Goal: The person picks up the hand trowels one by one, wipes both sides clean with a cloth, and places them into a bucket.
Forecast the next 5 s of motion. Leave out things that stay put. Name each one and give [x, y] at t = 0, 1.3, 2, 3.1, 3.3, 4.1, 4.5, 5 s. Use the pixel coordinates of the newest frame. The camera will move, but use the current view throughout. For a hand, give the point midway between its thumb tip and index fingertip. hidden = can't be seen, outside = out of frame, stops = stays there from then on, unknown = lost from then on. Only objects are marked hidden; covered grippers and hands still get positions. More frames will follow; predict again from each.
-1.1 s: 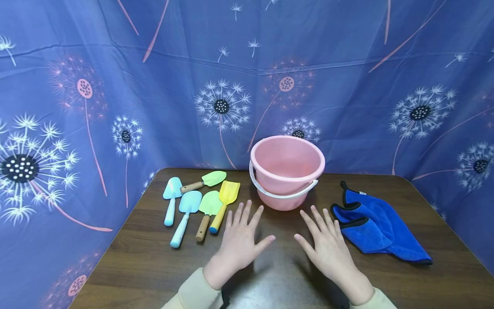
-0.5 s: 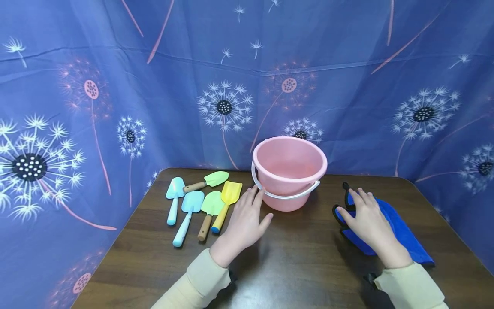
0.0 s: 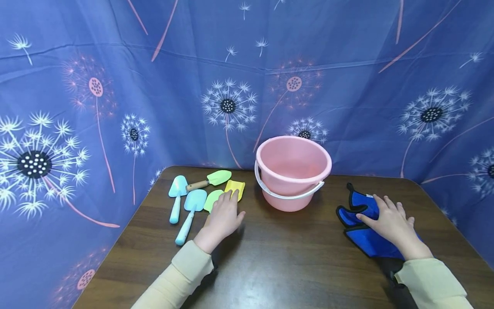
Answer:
yellow plastic trowel: [232, 194] [231, 203] [231, 204] [228, 200] [228, 200] [250, 197] [264, 195] [278, 200]
blue and grey cloth: [377, 227] [384, 227] [383, 229] [383, 226] [386, 221] [381, 199] [372, 196] [341, 203]
left hand: [245, 202] [231, 219] [230, 212] [219, 213] [217, 212] [234, 206] [250, 201] [263, 204]
right hand: [373, 205] [369, 220] [370, 221] [380, 205] [383, 197] [373, 170] [358, 171] [328, 184]

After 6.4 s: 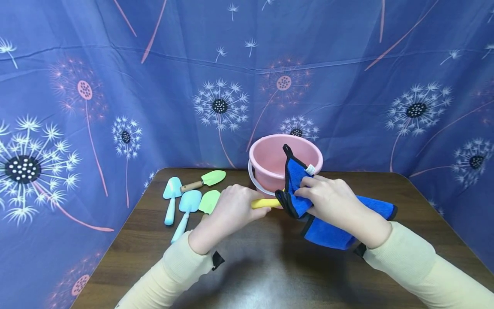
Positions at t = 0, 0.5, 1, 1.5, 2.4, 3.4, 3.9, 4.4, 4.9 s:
yellow plastic trowel: [275, 203] [271, 203] [264, 197] [256, 196] [268, 197] [267, 198] [271, 202] [263, 201] [257, 200]
blue and grey cloth: [320, 208] [327, 208] [330, 205] [341, 203] [323, 199] [310, 206] [318, 208] [325, 208] [331, 205]
left hand: [274, 205] [262, 209] [257, 202] [249, 201] [262, 200] [270, 202] [265, 205] [254, 208] [250, 205]
right hand: [303, 204] [311, 202] [318, 196] [336, 189] [320, 184] [296, 202] [305, 204] [312, 201] [321, 194]

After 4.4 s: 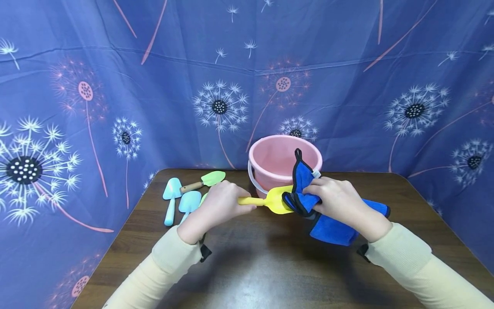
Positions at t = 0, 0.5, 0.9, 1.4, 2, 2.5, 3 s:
yellow plastic trowel: [263, 202] [257, 200] [258, 199] [267, 200] [264, 202] [266, 205] [272, 207]
blue and grey cloth: [324, 208] [331, 205] [331, 200] [321, 197] [310, 214] [311, 215] [319, 214]
left hand: [254, 208] [250, 206] [251, 203] [260, 205] [271, 206] [267, 212] [263, 214]
right hand: [311, 201] [321, 195] [324, 187] [312, 186] [296, 206] [298, 211] [307, 208]

